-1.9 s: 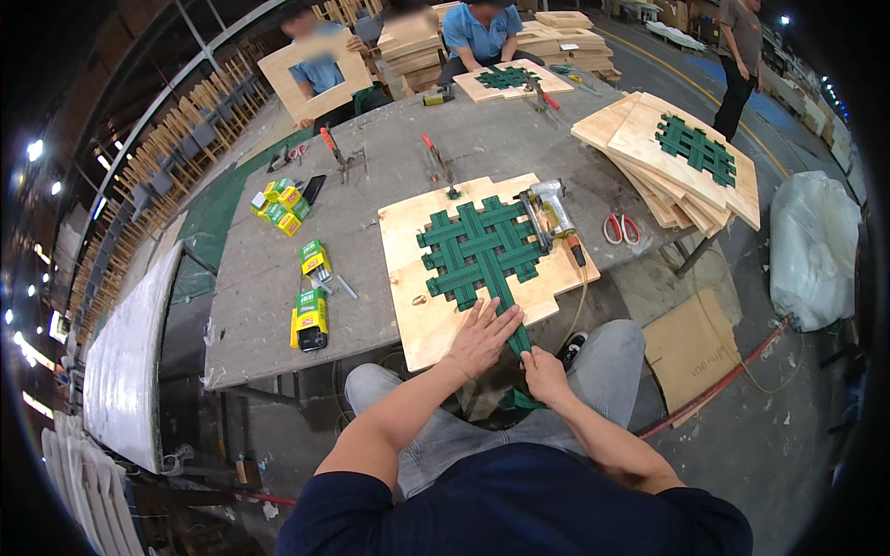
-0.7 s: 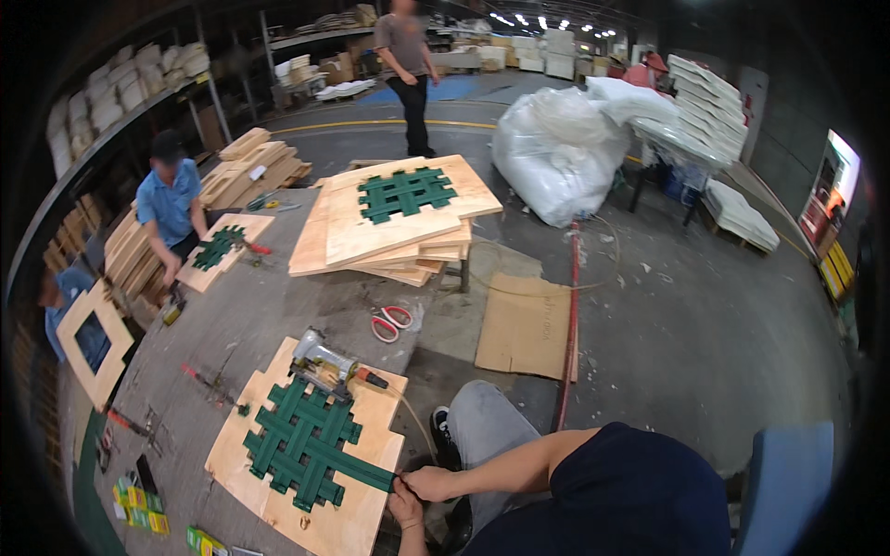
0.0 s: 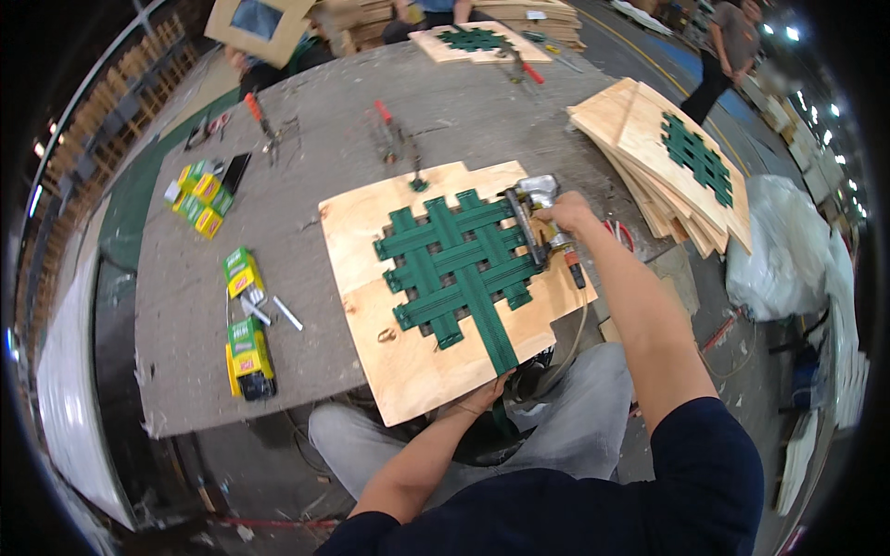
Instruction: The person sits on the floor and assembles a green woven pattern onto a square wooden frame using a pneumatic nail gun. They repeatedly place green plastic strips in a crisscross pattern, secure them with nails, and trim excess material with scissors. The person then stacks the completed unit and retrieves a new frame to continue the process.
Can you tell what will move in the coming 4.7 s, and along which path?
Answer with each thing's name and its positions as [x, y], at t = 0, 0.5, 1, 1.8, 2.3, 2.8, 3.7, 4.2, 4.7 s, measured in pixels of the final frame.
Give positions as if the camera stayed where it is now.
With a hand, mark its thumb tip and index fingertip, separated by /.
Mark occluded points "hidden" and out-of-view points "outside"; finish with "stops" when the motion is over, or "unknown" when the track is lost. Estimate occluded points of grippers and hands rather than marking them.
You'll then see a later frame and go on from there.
pneumatic nail gun: [540, 215] [554, 323] [518, 348] [569, 354] [530, 343] [520, 349] [581, 243] [568, 246] [568, 246]
red-handled scissors: [620, 234] [620, 234] [620, 234] [620, 234] [620, 234] [620, 234] [620, 234] [596, 230] [578, 284]
long green webbing strap: [498, 350] [507, 345] [502, 346] [505, 361] [466, 357] [468, 360] [478, 347] [456, 354] [449, 363]
left hand: [510, 370]/[503, 346] [515, 359]/[505, 335] [514, 359]/[507, 338] [504, 353]/[515, 355] [467, 273]/[478, 287] [467, 276]/[477, 288] [480, 323]/[473, 327] [461, 321]/[465, 329] [438, 297]/[454, 307]
right hand: [536, 216]/[552, 215] [530, 298]/[535, 291] [503, 339]/[505, 326] [543, 336]/[545, 322] [505, 329]/[509, 308] [492, 339]/[495, 313] [553, 216]/[561, 223] [594, 234]/[606, 221] [572, 290]/[574, 257]

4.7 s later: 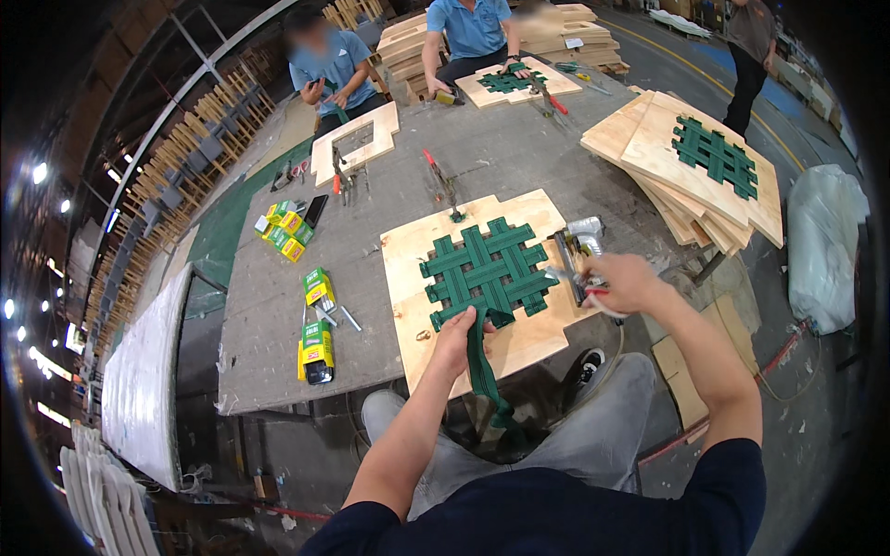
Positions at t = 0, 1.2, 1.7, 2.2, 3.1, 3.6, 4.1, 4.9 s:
wooden frame with green woven webbing: [484, 281] [484, 281] [484, 281] [484, 281] [484, 281] [484, 281] [484, 281] [500, 298]
pneumatic nail gun: [580, 254] [580, 254] [580, 254] [598, 230] hidden hidden [612, 225] [612, 225]
red-handled scissors: [591, 292] [594, 266] [649, 245] stops
long green webbing strap: [480, 361] [439, 369] [452, 411] [392, 353] [421, 371] [423, 372] [413, 369] [456, 431]
red-handled toggle clamp: [442, 182] [442, 182] [442, 182] [442, 182] [462, 177] [435, 151] [434, 159] [434, 159]
left hand: [473, 304]/[487, 314] [444, 365]/[453, 359] [456, 404]/[474, 407] [376, 312]/[382, 313] [417, 322]/[400, 292] [415, 319]/[401, 291] [398, 306]/[391, 290] [404, 400]/[411, 389]
right hand: [589, 299]/[592, 269] [592, 270]/[600, 250] [598, 254]/[613, 244] [610, 227]/[619, 202] [433, 150]/[440, 149] [441, 122]/[444, 122] [577, 367]/[575, 378] [571, 361]/[561, 345]

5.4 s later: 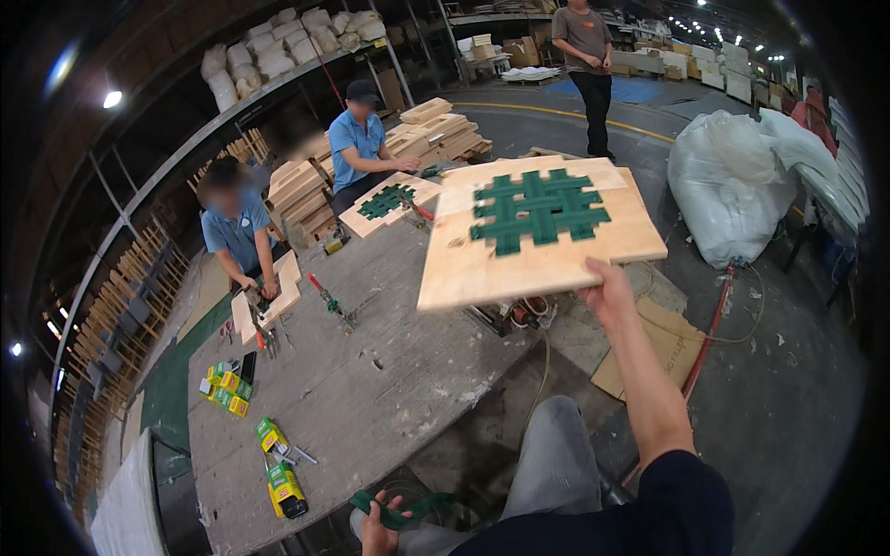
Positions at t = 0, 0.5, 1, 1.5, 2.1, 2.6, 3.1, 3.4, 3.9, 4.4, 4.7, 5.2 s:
wooden frame with green woven webbing: [538, 217] [560, 192] [565, 193] [555, 193] stops
pneumatic nail gun: [501, 317] [501, 317] [501, 317] [501, 317] [501, 317] [490, 300] [471, 355] [465, 349] stops
long green webbing strap: [389, 512] [393, 514] [391, 513] [397, 514] [438, 503] [451, 427] [449, 316] [479, 360] stops
silver strip of staples: [306, 456] [306, 456] [306, 456] [306, 456] [306, 456] [306, 456] [306, 456] [306, 456] [306, 456] [294, 447] stops
left hand: [374, 496]/[381, 488] [380, 495]/[381, 488] [379, 493]/[383, 486] [378, 491]/[390, 484] [438, 489]/[449, 483] [446, 404]/[447, 398] [441, 295]/[438, 293] [436, 380]/[432, 371] [318, 460]/[309, 458] [312, 451]/[301, 448] [300, 449]/[291, 447] [345, 450]/[330, 444]
right hand: [593, 256]/[588, 246] [626, 281]/[622, 293] [635, 207]/[649, 223] [619, 214]/[639, 228] [522, 281]/[527, 268] [501, 296]/[504, 281] [486, 349]/[471, 328] [469, 330]/[464, 318] [398, 421]/[396, 416] [403, 418]/[404, 415] stops

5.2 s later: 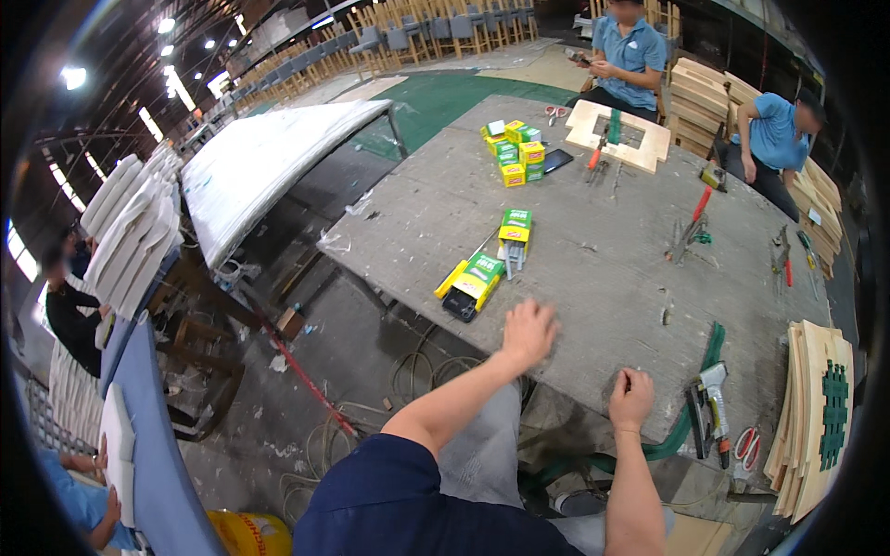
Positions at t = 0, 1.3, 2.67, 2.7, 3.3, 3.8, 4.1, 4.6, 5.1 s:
left hand: [553, 325]/[549, 304] [535, 411]/[534, 390] [191, 453]/[178, 468] [189, 452]/[177, 468] [237, 344]/[245, 350] [222, 262]/[227, 272] [237, 234]/[241, 246] [285, 168]/[289, 176] [346, 115]/[348, 123]
right hand: [622, 373]/[623, 371] [600, 392]/[606, 370] [481, 327]/[493, 321] [477, 331]/[489, 325] [392, 272]/[412, 275] [351, 210]/[364, 215] [393, 257]/[407, 264] [352, 215]/[358, 229] [462, 122]/[465, 129]

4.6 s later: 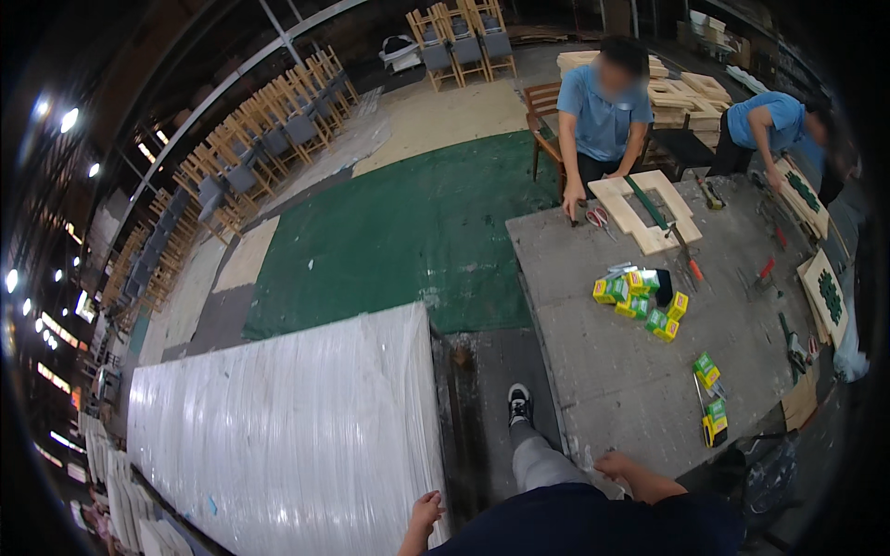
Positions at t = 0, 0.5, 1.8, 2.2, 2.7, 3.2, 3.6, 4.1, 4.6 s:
left hand: [443, 489]/[444, 488] [420, 362]/[421, 367] [435, 163]/[435, 169] [434, 127]/[434, 132] [469, 99]/[470, 105] [487, 89]/[485, 92] [525, 58]/[526, 62] [535, 60]/[535, 63] [525, 63]/[523, 67]
right hand: [597, 465]/[599, 467] [596, 298]/[599, 302] [545, 146]/[550, 152] [520, 159]/[518, 163] [521, 93]/[526, 98] [542, 85]/[546, 90] [551, 75]/[554, 79] [587, 66]/[587, 70] [587, 77]/[588, 81]

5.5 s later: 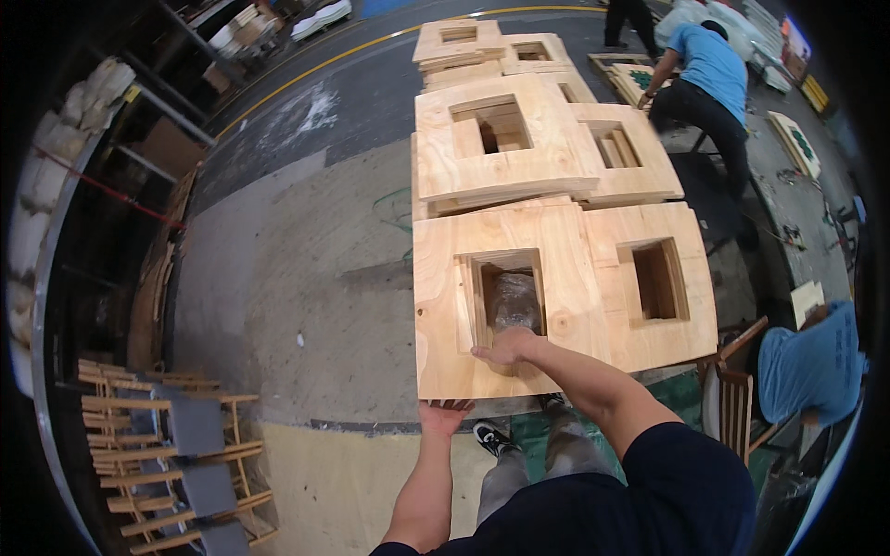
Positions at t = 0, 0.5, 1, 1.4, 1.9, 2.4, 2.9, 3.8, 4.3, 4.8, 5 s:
small stack of bare wooden frames: [503, 306] [498, 342] [502, 343] [480, 360] [480, 366] [500, 415] outside hidden hidden hidden hidden
left hand: [425, 385]/[446, 381] [422, 402]/[440, 390] [420, 357]/[442, 363] [404, 358]/[425, 368] [408, 337]/[428, 342] [462, 353]/[480, 357] [659, 495]/[659, 491] unknown
right hand: [471, 352]/[501, 350] [520, 384]/[530, 373] [606, 360]/[578, 367] [575, 392]/[546, 390] [566, 371]/[539, 367] [587, 424]/[559, 416] outside/[677, 545] unknown

